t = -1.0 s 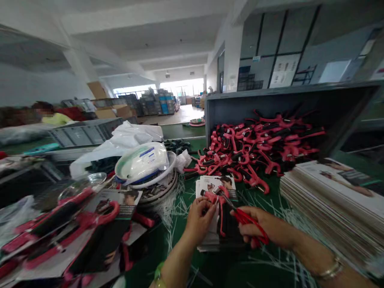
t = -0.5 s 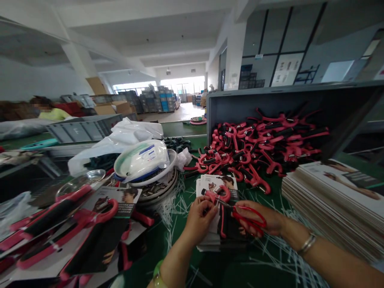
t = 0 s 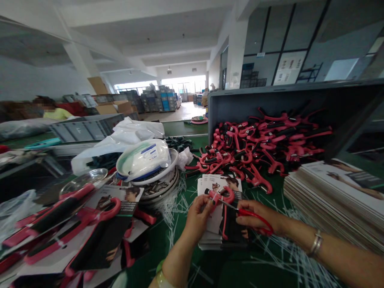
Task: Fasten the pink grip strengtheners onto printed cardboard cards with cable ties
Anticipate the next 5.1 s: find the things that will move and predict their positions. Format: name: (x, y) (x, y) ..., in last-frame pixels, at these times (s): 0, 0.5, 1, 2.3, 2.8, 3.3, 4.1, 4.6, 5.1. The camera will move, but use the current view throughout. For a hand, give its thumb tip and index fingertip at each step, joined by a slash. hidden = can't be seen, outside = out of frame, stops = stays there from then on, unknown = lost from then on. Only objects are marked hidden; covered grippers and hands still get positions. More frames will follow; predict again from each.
red-handled scissors: (247, 216) (236, 216) (233, 209) (288, 208) (282, 203) (278, 199) (282, 201) stops
pink grip strengthener on printed card: (221, 210) (218, 210) (214, 209) hidden hidden (105, 198) stops
printed cardboard card: hidden hidden hidden (222, 207) (222, 207) (222, 208) (224, 211) (226, 215) (224, 208)
white cable tie: hidden hidden hidden hidden hidden hidden (294, 195) (305, 193) (264, 203)
left hand: (212, 200)/(212, 207) (207, 211)/(206, 210) (207, 209)/(207, 209) unknown
right hand: (237, 219)/(243, 218) (237, 236)/(235, 217) (231, 229)/(229, 213) (275, 198)/(272, 202) unknown

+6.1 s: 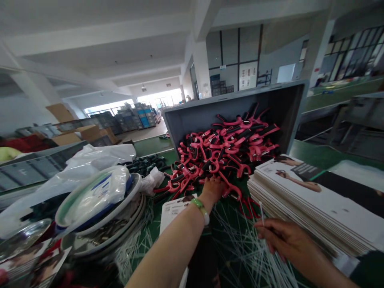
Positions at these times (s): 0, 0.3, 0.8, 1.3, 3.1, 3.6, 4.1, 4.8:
printed cardboard card: (180, 216) (180, 216) (187, 249) (166, 256) (175, 246) (173, 252) (146, 248) (149, 249)
pink and black grip strengthener: (231, 190) (230, 184) (224, 210) stops
white cable tie: (263, 220) (276, 203) (251, 221) (193, 252) outside (153, 263) (127, 241) (123, 237)
left hand: (221, 187)/(226, 185) (227, 193)/(227, 186) (177, 233)/(162, 216) (156, 237)/(153, 238) (161, 251)/(169, 239) (164, 251)/(171, 238) (150, 242)/(156, 241) (150, 238)/(157, 242)
right hand: (258, 230)/(252, 231) (264, 216)/(259, 219) (239, 231)/(235, 235) (183, 254)/(178, 251) (200, 216)/(194, 216) unknown

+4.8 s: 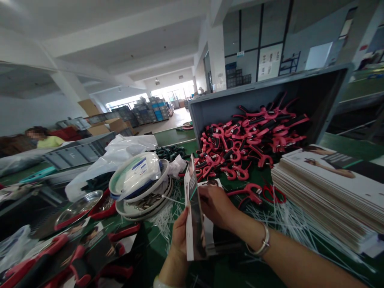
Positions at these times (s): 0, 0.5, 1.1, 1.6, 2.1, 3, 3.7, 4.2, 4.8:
printed cardboard card: (194, 210) (207, 205) (210, 204) (208, 205) (209, 205) (204, 204) (197, 207) (201, 205) (198, 199)
white cable tie: (174, 200) (191, 190) (209, 180) hidden hidden (202, 182) (202, 180) stops
white cable tie: hidden hidden hidden hidden (253, 199) (216, 231) (206, 222) (203, 217) (202, 218)
left hand: (190, 205)/(195, 209) (196, 209)/(199, 205) (200, 201)/(197, 191) (201, 202)/(196, 195) (198, 212)/(192, 202) (195, 217)/(189, 200) (193, 215)/(188, 196) (196, 215)/(194, 214) (194, 209)/(194, 208)
right hand: (196, 201)/(193, 206) (224, 184)/(218, 178) (216, 169)/(216, 174) (252, 234)/(251, 234) (256, 207)/(261, 213) (226, 235)/(221, 234) (216, 224)/(211, 224) (209, 211)/(212, 215) (212, 220)/(205, 204)

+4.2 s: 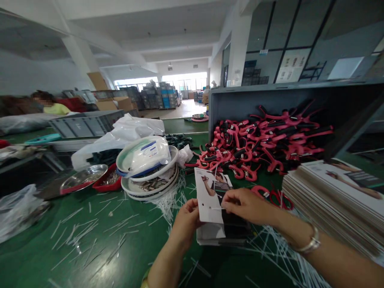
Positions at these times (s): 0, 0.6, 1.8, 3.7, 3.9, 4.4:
printed cardboard card: (214, 196) (212, 190) (214, 187) (221, 204) stops
pink and black grip strengthener: (258, 193) (258, 193) (258, 193) (258, 193) (258, 193) (236, 158)
white cable tie: (215, 208) (215, 209) (224, 197) (211, 208) stops
left hand: (209, 205)/(204, 204) (210, 199)/(207, 198) (219, 189)/(212, 185) (206, 211)/(201, 196) stops
right hand: (222, 204)/(224, 208) (225, 213)/(219, 197) (231, 208)/(226, 196) (246, 187)/(242, 186) (257, 178)/(252, 173) (233, 152)/(235, 157)

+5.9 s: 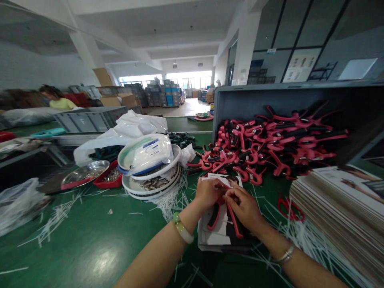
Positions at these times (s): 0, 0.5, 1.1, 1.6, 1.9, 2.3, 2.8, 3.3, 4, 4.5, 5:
left hand: (226, 188)/(226, 189) (224, 192)/(229, 193) (222, 192)/(228, 193) (222, 192)/(228, 193) (223, 192)/(228, 193) (222, 193)/(228, 194) (226, 197)/(230, 190) (226, 191)/(227, 192) (218, 199)/(218, 190) (222, 198)/(218, 193) (199, 196)/(190, 186)
right hand: (226, 195)/(226, 199) (225, 197)/(225, 200) (223, 196)/(225, 201) (223, 196)/(226, 201) (223, 196)/(226, 201) (223, 196)/(225, 201) (225, 195)/(227, 200) (227, 197)/(224, 192) (225, 201)/(221, 203) (228, 209)/(225, 213) (231, 222)/(228, 221)

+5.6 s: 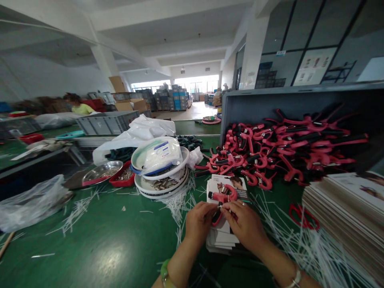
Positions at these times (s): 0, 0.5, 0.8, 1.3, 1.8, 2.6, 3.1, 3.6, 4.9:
red-handled scissors: (302, 216) (302, 216) (302, 216) (302, 216) (302, 216) (302, 216) (302, 216) (302, 216) (303, 207)
pink and black grip strengthener: (224, 198) (223, 199) (223, 198) (223, 198) (233, 200) (234, 202) (228, 197) stops
white cable tie: (219, 207) (219, 207) (218, 207) (218, 208) (228, 209) (226, 212) (231, 205) (237, 207) hidden
left hand: (214, 209)/(219, 207) (214, 210)/(219, 208) (215, 210)/(219, 207) (219, 211)/(220, 210) (225, 215)/(222, 206) (221, 216)/(221, 210) (222, 212)/(217, 207) stops
right hand: (223, 208)/(221, 211) (222, 207)/(221, 213) (222, 208)/(222, 216) (222, 209)/(219, 211) (233, 209)/(233, 214) (235, 212)/(232, 217) (231, 214)/(231, 222) (239, 218)/(238, 227) (294, 201)/(294, 205)

